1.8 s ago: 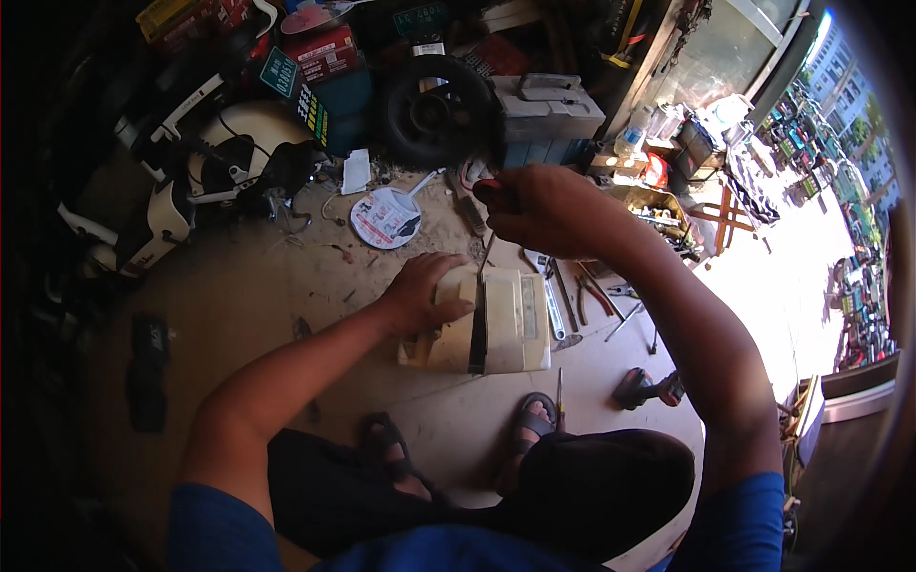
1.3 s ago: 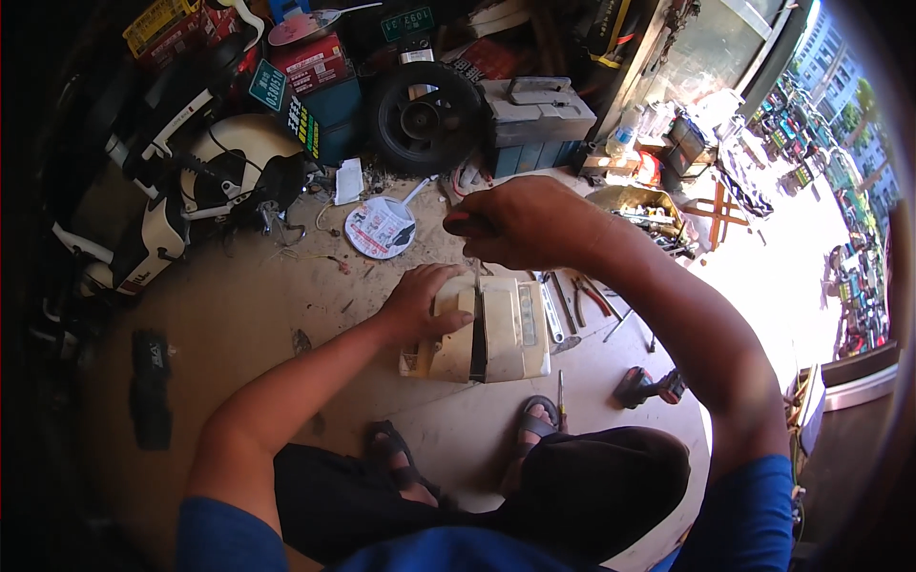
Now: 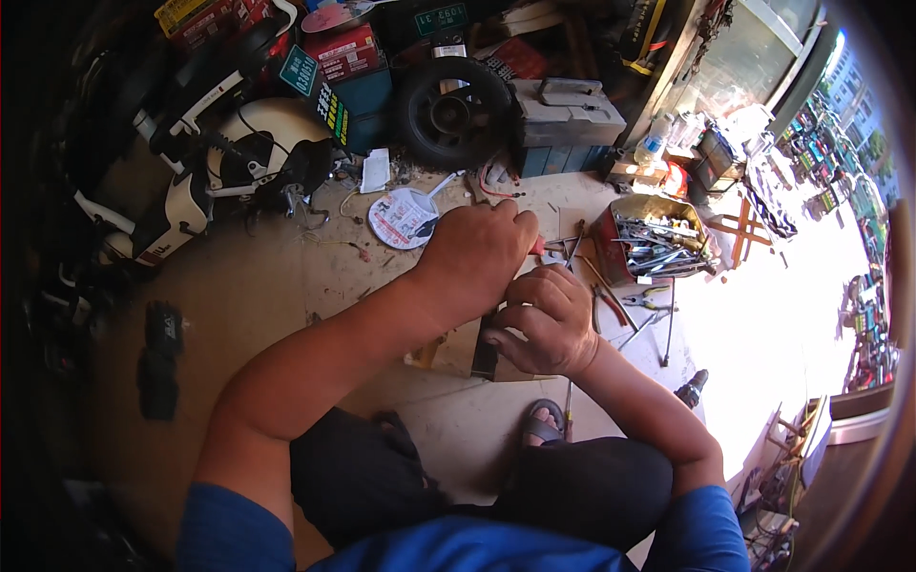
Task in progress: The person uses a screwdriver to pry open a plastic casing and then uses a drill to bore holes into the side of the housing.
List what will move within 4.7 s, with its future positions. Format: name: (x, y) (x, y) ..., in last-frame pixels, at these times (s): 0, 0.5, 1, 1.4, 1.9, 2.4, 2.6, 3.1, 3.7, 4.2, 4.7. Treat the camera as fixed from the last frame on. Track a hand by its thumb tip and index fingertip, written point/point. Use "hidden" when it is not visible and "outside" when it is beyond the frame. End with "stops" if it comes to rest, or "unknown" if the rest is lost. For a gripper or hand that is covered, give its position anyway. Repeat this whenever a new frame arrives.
cream plastic battery casing: (472, 343) (481, 328) (480, 323) (490, 356) (494, 325) (487, 309) (487, 314) (483, 313) (489, 275) (490, 309) (488, 325)
red T-handle screwdriver: (535, 246) (443, 240) (396, 213) (511, 289) (531, 412) (500, 420) (506, 411) (525, 393) (529, 353) (533, 395) (510, 405)
left hand: (521, 242)/(513, 236) (447, 213)/(446, 200) (401, 165)/(392, 150) (537, 289)/(532, 246) (469, 386)/(488, 332) (474, 380)/(470, 375) (472, 377)/(471, 374) (450, 372)/(449, 369) (465, 341)/(472, 321) (469, 375)/(485, 312) (479, 334)/(483, 265)
right hand: (491, 330)/(504, 317) (495, 378)/(507, 372) (504, 361)/(512, 348) (494, 362)/(497, 302) (528, 394)/(511, 374) (497, 389)/(499, 377) (498, 386)/(502, 376) (509, 389)/(513, 374) (508, 341)/(513, 323) (510, 375)/(509, 366) (493, 387)/(494, 377)

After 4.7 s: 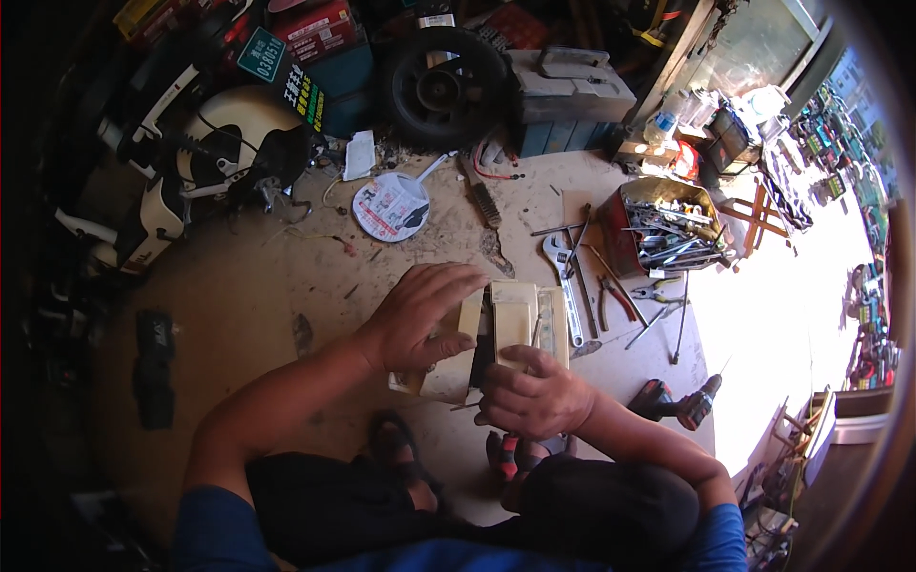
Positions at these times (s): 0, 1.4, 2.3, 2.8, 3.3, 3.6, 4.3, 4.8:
cream plastic battery casing: (487, 340) (468, 395) (480, 396) (491, 361) (492, 375) (497, 384) (497, 380) (486, 374)
red T-handle screwdriver: (510, 446) (581, 331) (610, 308) stops
maroon-handled screwdriver with yellow collar: (571, 445) (571, 445) (578, 425) (587, 417) (612, 335) (608, 348) (594, 343) (567, 308)
left hand: (475, 357)/(479, 273) (428, 354)/(431, 332) (423, 381)/(431, 345) (467, 364)/(454, 300) (452, 411)/(447, 339) (462, 423)/(450, 351) (463, 411)/(452, 343) (467, 382)/(457, 319)
right hand: (492, 416)/(493, 405) (571, 320)/(554, 312) (571, 437)/(582, 431) (580, 441)/(586, 431) (627, 370)/(636, 354) (658, 357)/(657, 336) (647, 337)/(646, 324) (616, 287)/(610, 289)

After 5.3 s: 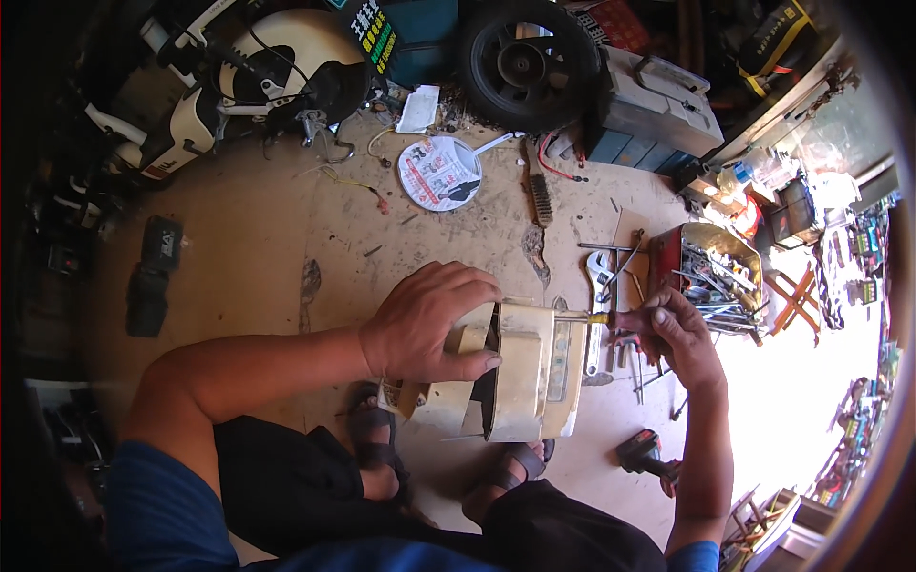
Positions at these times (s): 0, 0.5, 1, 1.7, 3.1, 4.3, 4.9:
left hand: (486, 361)/(491, 296) (487, 350)/(494, 287) (486, 349)/(494, 289) (489, 345)/(495, 290) stops
right hand: (659, 311)/(650, 313) (660, 313)/(659, 292) (658, 317)/(654, 297) (657, 304)/(653, 286) (660, 309)/(654, 288) (660, 305)/(650, 289) (659, 303)/(648, 282)

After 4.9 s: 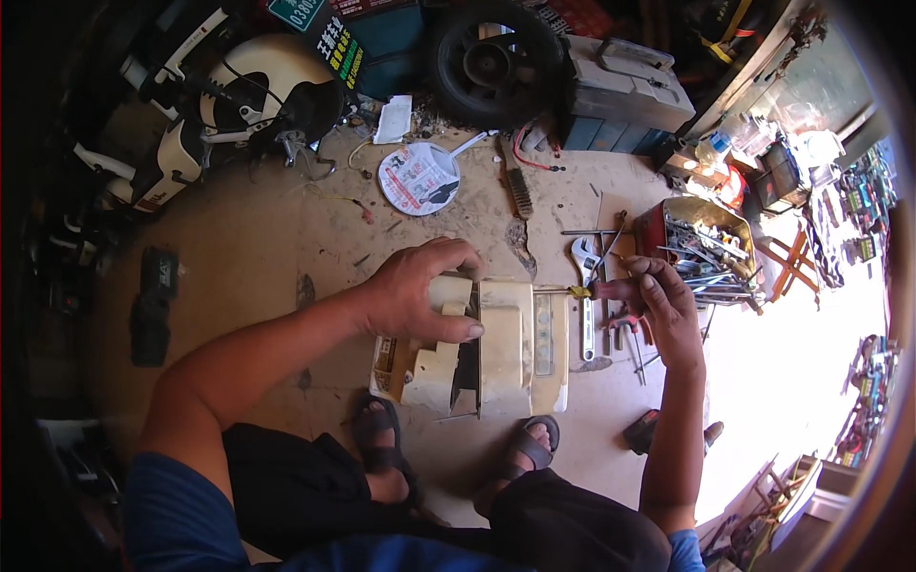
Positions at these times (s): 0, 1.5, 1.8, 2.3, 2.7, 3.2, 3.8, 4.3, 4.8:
maroon-handled screwdriver with yellow collar: (587, 292) (588, 292) (587, 288) (587, 293) (591, 292) (587, 290) (586, 288) (588, 289) (611, 407)
right hand: (641, 278)/(630, 259) (643, 280)/(637, 258) (652, 278)/(640, 253) (649, 281)/(641, 260) (647, 280)/(637, 259) (650, 282)/(637, 259) (647, 274)/(635, 257) (646, 280)/(641, 262) (623, 419)/(625, 417)

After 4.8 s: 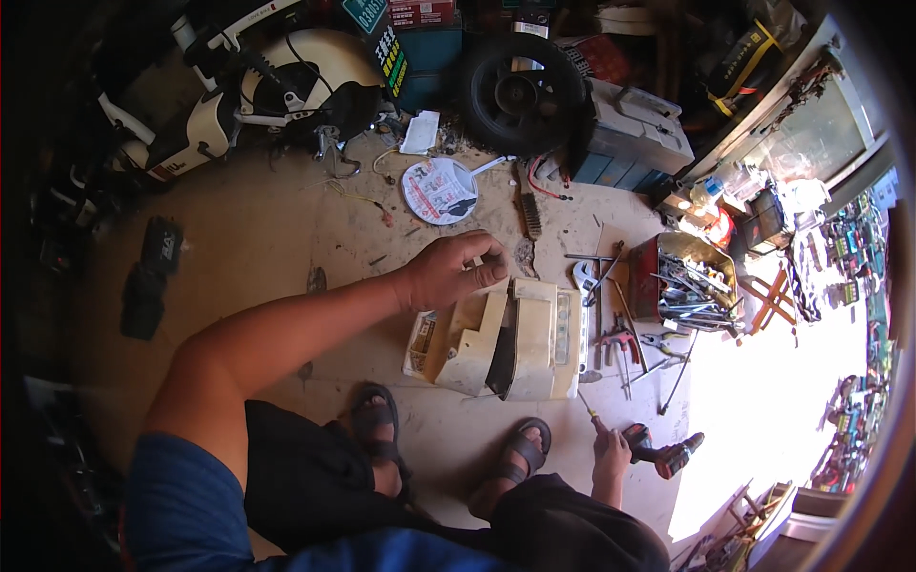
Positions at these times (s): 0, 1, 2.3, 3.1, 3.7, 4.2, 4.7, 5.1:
cream plastic battery casing: (498, 340) (501, 332) (487, 260) (459, 249) (438, 257) (450, 295) (462, 302) (460, 300)
maroon-handled screwdriver with yellow collar: (595, 419) hidden (555, 440) stops
left hand: (505, 283)/(500, 263) (499, 399)/(520, 340) (483, 326)/(494, 309) (441, 284)/(469, 266) (425, 306)/(445, 282) (355, 276)/(338, 250) (434, 227)/(433, 234) (435, 227)/(425, 232)
right hand: (607, 430)/(608, 429) (506, 373)/(548, 319) (513, 204)/(516, 178) (439, 165)/(448, 152) (396, 183)/(406, 165) (494, 231)/(506, 224) (552, 322)/(526, 326) (564, 338)/(543, 344)

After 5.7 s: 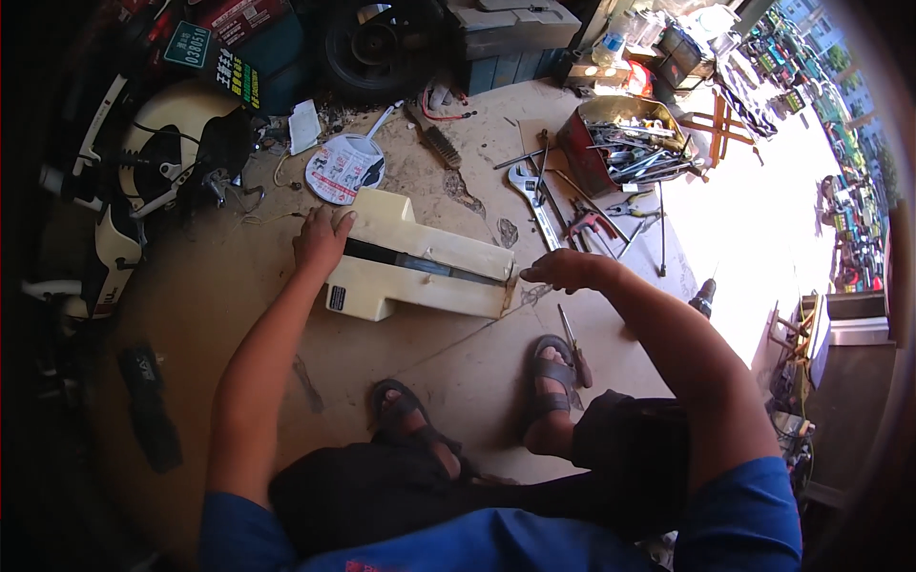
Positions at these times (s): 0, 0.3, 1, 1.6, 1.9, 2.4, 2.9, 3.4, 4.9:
maroon-handled screwdriver with yellow collar: (575, 349) (575, 349) (559, 322) (561, 305) (547, 285) (524, 259) (528, 284) (568, 306) (504, 270)
left hand: (355, 216)/(334, 213) (425, 270)/(414, 230) (462, 272)/(459, 231) (467, 275)/(465, 233) unknown
right hand: (521, 275)/(536, 277) (583, 351)/(584, 344) (579, 353)/(571, 328) (584, 323)/(570, 309) (566, 303)/(563, 299) (552, 285)/(545, 281) (546, 290)/(546, 289) (588, 319)/(576, 314) (528, 275)/(523, 272)

